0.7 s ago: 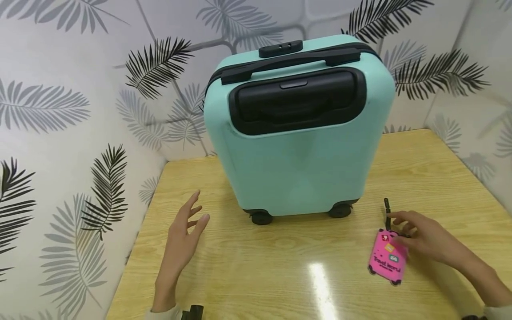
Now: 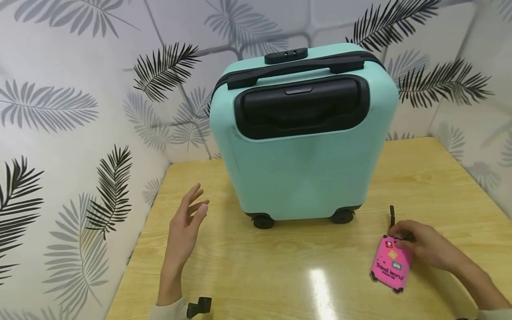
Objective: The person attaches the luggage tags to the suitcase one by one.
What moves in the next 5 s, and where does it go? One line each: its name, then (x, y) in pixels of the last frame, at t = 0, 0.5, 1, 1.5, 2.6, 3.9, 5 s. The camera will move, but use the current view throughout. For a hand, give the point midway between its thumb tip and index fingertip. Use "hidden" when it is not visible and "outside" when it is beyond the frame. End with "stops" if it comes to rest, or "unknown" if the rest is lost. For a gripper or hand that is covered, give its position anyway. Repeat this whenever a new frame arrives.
pink luggage tag with black strap: (391, 262) (385, 253) (381, 230) (391, 206) (399, 169) (367, 117) (341, 106)
left hand: (210, 192) (210, 187) (217, 179) (218, 173) (215, 136) (249, 76) (286, 58)
right hand: (381, 233) (383, 228) (387, 206) (399, 181) (411, 136) (361, 75) (331, 67)

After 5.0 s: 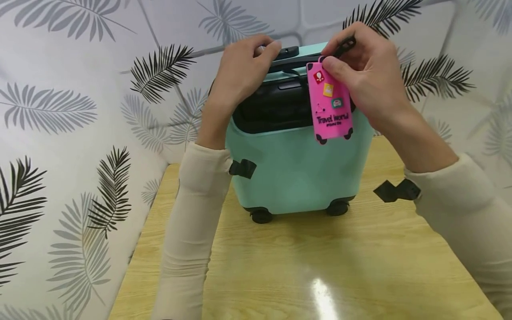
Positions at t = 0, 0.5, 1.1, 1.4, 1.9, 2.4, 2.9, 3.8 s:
pink luggage tag with black strap: (330, 100) (326, 95) (326, 102) (322, 106) (315, 105) (308, 103) (303, 104) (302, 102)
left hand: (278, 57) (288, 70) (285, 69) (285, 64) (281, 58) (283, 61) (282, 63) (283, 57)
right hand: (320, 64) (315, 61) (316, 68) (312, 70) (304, 72) (294, 73) (293, 73) (294, 64)

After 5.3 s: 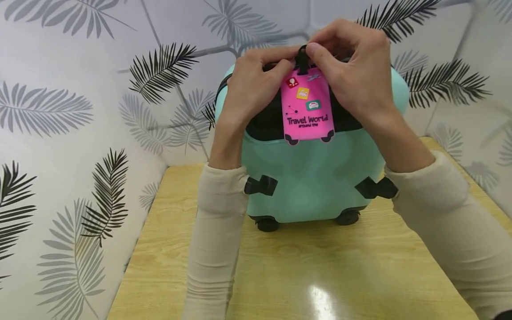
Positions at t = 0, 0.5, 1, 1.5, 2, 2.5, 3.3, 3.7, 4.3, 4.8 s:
left hand: (295, 64) (296, 66) (295, 69) (296, 72) (297, 73) (300, 71) (299, 71) (300, 69) (304, 68) (306, 67)
right hand: (307, 55) (302, 62) (303, 58) (303, 57) (303, 60) (303, 61) (306, 58) (303, 67) (307, 64) (311, 61)

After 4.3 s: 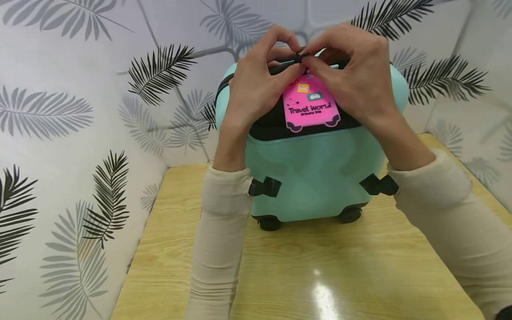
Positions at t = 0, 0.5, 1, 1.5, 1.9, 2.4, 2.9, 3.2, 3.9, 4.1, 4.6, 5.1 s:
pink luggage tag with black strap: (309, 100) (310, 99) (306, 100) (296, 98) (292, 101) (293, 99) (294, 99) (303, 97) (302, 95) stops

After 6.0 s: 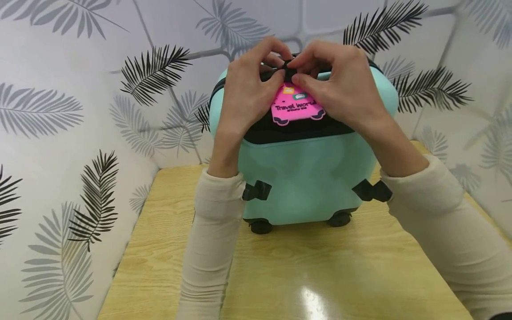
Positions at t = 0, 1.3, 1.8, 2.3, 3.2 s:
right hand: (290, 80) (296, 61) (288, 64) (288, 56) (285, 54)

